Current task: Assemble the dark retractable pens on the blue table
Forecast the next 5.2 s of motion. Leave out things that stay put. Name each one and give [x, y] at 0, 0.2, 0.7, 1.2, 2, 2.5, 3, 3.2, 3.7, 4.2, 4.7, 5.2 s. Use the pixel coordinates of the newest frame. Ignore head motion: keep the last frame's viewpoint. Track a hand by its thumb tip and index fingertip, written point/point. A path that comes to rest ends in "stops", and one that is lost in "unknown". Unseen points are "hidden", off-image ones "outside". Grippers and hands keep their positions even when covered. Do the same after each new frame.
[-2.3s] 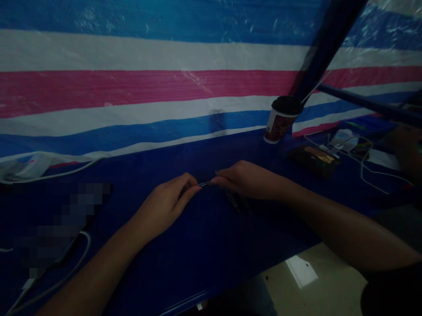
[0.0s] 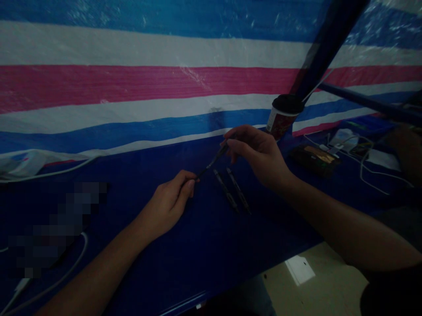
dark retractable pen: [207, 168] [207, 168] [201, 175] [201, 181] [205, 185] [207, 193] [215, 185] [219, 178] [222, 171] [227, 167] [230, 176] [230, 179]
left hand: [194, 181]/[196, 186] [193, 180]/[196, 184] [196, 185]/[195, 185] [199, 186]/[197, 184] [201, 188]/[199, 187] [200, 195]/[206, 192] [205, 192]/[210, 178] [194, 180]/[198, 172] [195, 183]/[201, 178] [196, 184]/[201, 181] [208, 200]/[214, 203] [208, 199]/[213, 201]
right hand: [227, 142]/[226, 139] [223, 148]/[224, 142] [213, 170]/[209, 163] [212, 167]/[225, 179] [212, 191]/[221, 190] [210, 197]/[233, 207] [214, 201]/[197, 164] [214, 188]/[205, 155] [219, 182]/[212, 153] [219, 175]/[216, 151] [221, 177]/[216, 157] [222, 179]/[215, 158]

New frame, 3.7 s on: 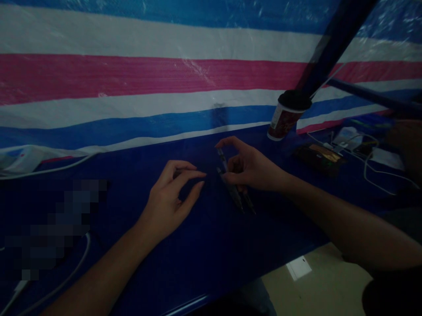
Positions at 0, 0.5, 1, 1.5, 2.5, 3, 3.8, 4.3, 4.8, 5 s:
dark retractable pen: [226, 170] [231, 166] [233, 175] [234, 178] [234, 176] [235, 178] [234, 199] [232, 186] [219, 172] [214, 176]
dark retractable pen: [229, 188] [229, 188] [229, 188] [229, 188] [229, 188] [229, 188] [224, 204] [205, 231] [199, 219] [199, 219]
dark retractable pen: [245, 192] [245, 192] [245, 192] [245, 192] [245, 192] [245, 192] [244, 209] [212, 229] [206, 215] [206, 215]
left hand: [198, 182]/[204, 177] [199, 183]/[204, 180] [212, 200]/[217, 203] [211, 199]/[216, 200] [211, 199]/[216, 200] [211, 200]/[215, 203] [211, 193]/[216, 194] [222, 204]/[215, 209] [211, 192]/[206, 195] [200, 180]/[188, 171]
right hand: [223, 181]/[215, 151] [223, 174]/[220, 149] [224, 176]/[220, 155] [225, 178]/[218, 156] [224, 173]/[219, 154] [225, 177]/[218, 157] [226, 193]/[215, 174] [223, 180]/[215, 164] [215, 173]/[211, 163] [212, 181]/[209, 172]

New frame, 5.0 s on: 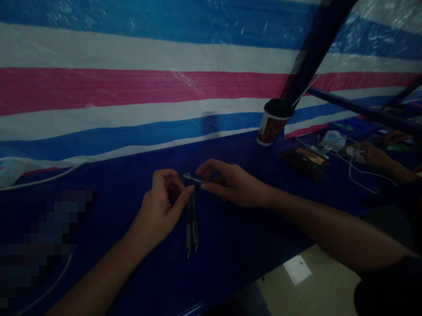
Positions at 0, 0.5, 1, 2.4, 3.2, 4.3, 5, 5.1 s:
dark retractable pen: [204, 183] [203, 187] [200, 196] [198, 179] [198, 176] [201, 169] [196, 185] [195, 185]
left hand: [190, 187]/[179, 178] [189, 190]/[189, 184] [195, 204]/[187, 201] [183, 186]/[187, 198] [188, 189]/[194, 184] [186, 187]/[191, 184] [191, 190]/[196, 186] [191, 190]/[195, 187]
right hand: [201, 188]/[198, 179] [204, 196]/[225, 200] [207, 204]/[221, 209] [209, 185]/[204, 160] [214, 162]/[216, 139] [225, 143]/[229, 127] [210, 170]/[207, 149] [210, 172]/[207, 149]

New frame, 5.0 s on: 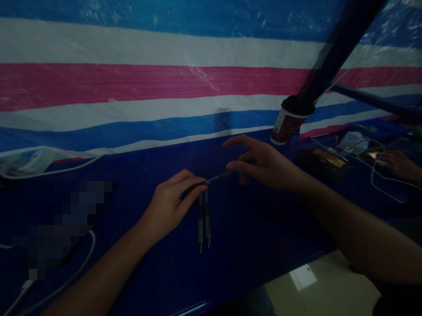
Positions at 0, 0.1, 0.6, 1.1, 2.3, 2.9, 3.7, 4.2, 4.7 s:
dark retractable pen: [210, 181] [209, 181] [213, 183] [211, 181] [223, 203] [223, 196] [210, 186] [231, 172] [245, 178]
left hand: [205, 186]/[209, 182] [205, 186]/[208, 183] [206, 187]/[210, 184] [205, 188]/[209, 186] [215, 208]/[222, 198] [217, 195]/[216, 198] [203, 185]/[200, 173] [207, 188]/[209, 185] [214, 196]/[209, 195]
right hand: [225, 167]/[222, 146] [226, 169]/[222, 145] [224, 169]/[217, 156] [222, 179]/[218, 170] [233, 214]/[234, 222] [228, 201]/[228, 196] [216, 193]/[205, 174] [225, 180]/[213, 162] [226, 166]/[223, 151]

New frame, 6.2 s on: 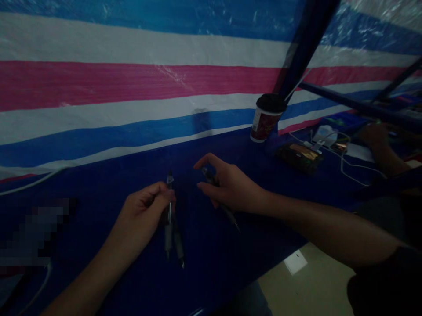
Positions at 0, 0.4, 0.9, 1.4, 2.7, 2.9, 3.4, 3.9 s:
dark retractable pen: [222, 201] [223, 201] [224, 201] [220, 213] stops
dark retractable pen: [169, 215] [180, 212] [183, 209] [184, 201] [198, 198] [194, 193] [199, 200] [200, 198]
left hand: [178, 189]/[169, 209] [184, 187]/[176, 179] [184, 189]/[177, 179] [183, 189]/[169, 183] [195, 200]/[188, 200] [194, 197]/[187, 197] [201, 204]/[189, 196] [198, 204]/[190, 204]
right hand: [199, 187]/[195, 171] [198, 184]/[197, 169] [199, 186]/[196, 172] [201, 185]/[202, 167] [210, 198]/[206, 189] [211, 189]/[206, 178] [218, 204]/[213, 201] [214, 197]/[208, 192]

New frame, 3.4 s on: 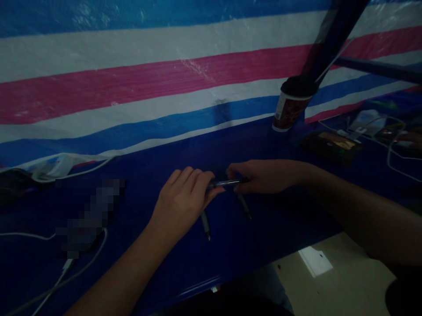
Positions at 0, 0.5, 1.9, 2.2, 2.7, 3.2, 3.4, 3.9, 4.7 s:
dark retractable pen: [221, 183] [222, 182] [220, 179] [212, 175] [212, 175] [212, 174] [212, 171] [211, 163] [209, 165]
left hand: [223, 186]/[212, 180] [220, 187]/[212, 187] [218, 184]/[213, 189] [208, 178]/[207, 188] [208, 177]/[207, 187] [208, 176]/[207, 186] [209, 177]/[209, 184] [205, 173]/[208, 175] [205, 174]/[207, 174]
right hand: [238, 189]/[233, 186] [234, 183]/[229, 179] [219, 179]/[239, 189] [217, 177]/[221, 175] [221, 178]/[215, 163] [218, 164]/[220, 160] [221, 165]/[223, 154] [227, 144]/[231, 136] [222, 158]/[220, 152]

